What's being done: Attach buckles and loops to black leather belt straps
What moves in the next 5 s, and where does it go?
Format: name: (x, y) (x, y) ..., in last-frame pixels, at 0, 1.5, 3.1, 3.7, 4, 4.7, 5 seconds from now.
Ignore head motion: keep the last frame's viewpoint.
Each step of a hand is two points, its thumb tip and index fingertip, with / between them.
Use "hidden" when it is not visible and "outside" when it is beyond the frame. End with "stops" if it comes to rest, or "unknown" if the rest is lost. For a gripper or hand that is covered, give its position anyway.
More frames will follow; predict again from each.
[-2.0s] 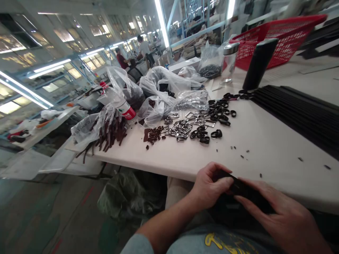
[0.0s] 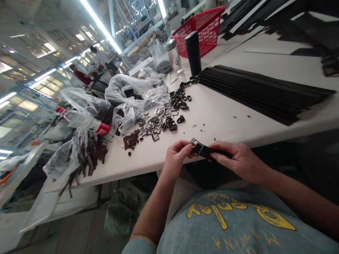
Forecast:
black leather belt strap: (211, 152) (209, 159) (207, 153) hidden hidden (222, 179) (197, 130)
rectangular metal buckle: (196, 147) (196, 152) (203, 148) hidden hidden hidden (201, 149)
left hand: (192, 144)/(193, 146) (194, 150)/(193, 146) (197, 150)/(202, 145) unknown
right hand: (211, 154)/(206, 156) (212, 162)/(213, 167) (205, 158)/(210, 161) unknown

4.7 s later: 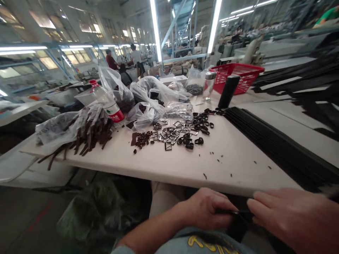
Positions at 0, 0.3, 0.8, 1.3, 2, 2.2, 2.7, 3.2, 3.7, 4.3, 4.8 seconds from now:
black leather belt strap: (239, 222) (224, 159) (230, 157) (235, 154) (234, 148) (232, 147) (230, 146) (229, 146) stops
rectangular metal buckle: hidden (222, 180) (234, 181) (238, 173) hidden hidden hidden hidden hidden hidden hidden
small clump of black belt loops: hidden hidden hidden hidden (188, 144) (189, 142) (200, 153) stops
left hand: (237, 220)/(246, 223) (224, 184)/(223, 189) (237, 187)/(235, 189) (242, 183)/(239, 184) (186, 148)/(188, 146) (187, 147)/(185, 147) (197, 143)/(192, 144) (200, 143)/(197, 143) (195, 135)/(192, 137) (194, 135)/(192, 137) (192, 134)/(190, 136)
right hand: (260, 214)/(260, 227) (242, 172)/(238, 172) (233, 178)/(217, 172) (237, 169)/(225, 169) (239, 162)/(229, 164) (236, 163)/(226, 166) (233, 165)/(225, 171) (231, 164)/(225, 171) stops

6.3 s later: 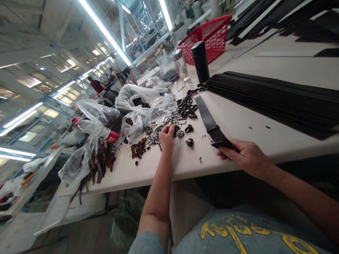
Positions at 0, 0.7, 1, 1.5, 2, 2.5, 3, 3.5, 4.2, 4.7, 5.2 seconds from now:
black leather belt strap: (210, 125) (215, 120) (207, 118) (203, 121) (202, 124) (212, 121) (209, 126) (208, 129) (209, 128) (211, 127) (209, 132)
small black belt loop: (176, 128) (182, 131) (197, 136) (193, 137) (198, 137) (205, 134) (214, 139) (217, 140) (218, 142) (219, 141) hidden
left hand: (173, 125)/(174, 129) (181, 125)/(182, 128) (200, 128)/(198, 134) (197, 127)/(191, 132) (200, 131)/(203, 136) (205, 136)/(202, 139) (214, 139)/(210, 141) (219, 143)/(214, 136) (219, 146)/(217, 145) (223, 147)/(225, 151) (202, 127)/(214, 127)
right hand: (218, 147)/(220, 153) (222, 137)/(217, 140) (214, 129)/(207, 131) (212, 134)/(208, 136) (210, 139)/(204, 139) (218, 138)/(217, 142) (217, 145)/(219, 152) (217, 148)/(217, 152) (217, 151)/(217, 151) (222, 145)/(221, 149) (222, 145)/(222, 151)

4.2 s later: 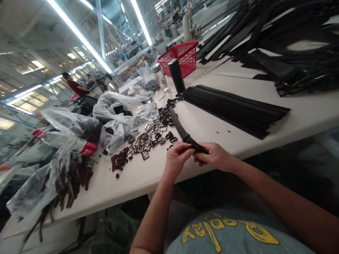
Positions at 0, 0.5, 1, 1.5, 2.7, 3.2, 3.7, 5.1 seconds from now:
black leather belt strap: (185, 135) (187, 133) (185, 138) (172, 138) (184, 136) (174, 143) (176, 140) (177, 144)
left hand: (194, 150)/(193, 149) (197, 151)/(198, 154) (179, 134)/(189, 133) (191, 142)/(194, 139) (189, 142)/(192, 136) unknown
right hand: (192, 155)/(193, 155) (195, 149)/(196, 153) (195, 149)/(197, 155) (192, 149)/(195, 155) (193, 147)/(198, 154) (192, 156)/(187, 152) (191, 151)/(188, 151) (192, 150)/(192, 151)

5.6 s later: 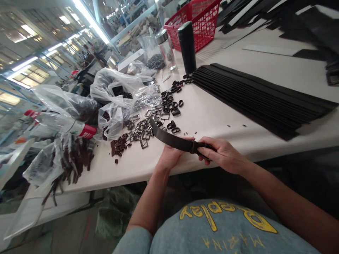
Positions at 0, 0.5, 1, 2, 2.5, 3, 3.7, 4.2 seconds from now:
black leather belt strap: (179, 143) (175, 146) (174, 142) (271, 66) (277, 69) stops
black leather strap with buckle: hidden hidden hidden hidden (338, 24) (332, 26) (198, 144) (195, 133)
right hand: (197, 149)/(197, 152) (197, 150)/(198, 155) (196, 147)/(196, 150) (314, 63)/(281, 73) (324, 46)/outside outside (241, 153)/(235, 138) (244, 144)/(233, 132)

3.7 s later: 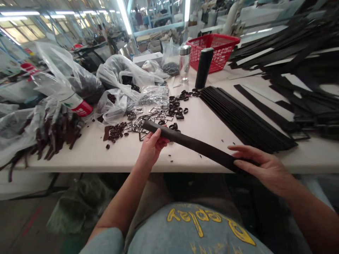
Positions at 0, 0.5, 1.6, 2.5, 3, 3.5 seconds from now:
black leather strap with buckle: (199, 146) (198, 136) hidden hidden hidden hidden
plain black leather strap: hidden hidden hidden (265, 105) (201, 162) (193, 171)
left hand: (161, 129)/(164, 128) (168, 115)/(168, 116) (176, 154)/(178, 150) (176, 152)/(180, 150) (157, 129)/(167, 126) (179, 161)/(179, 155)
right hand: (231, 161)/(227, 149) (236, 154)/(228, 143) (262, 117)/(264, 120) (265, 103)/(265, 106) (233, 182)/(233, 182) (202, 178)/(199, 165)

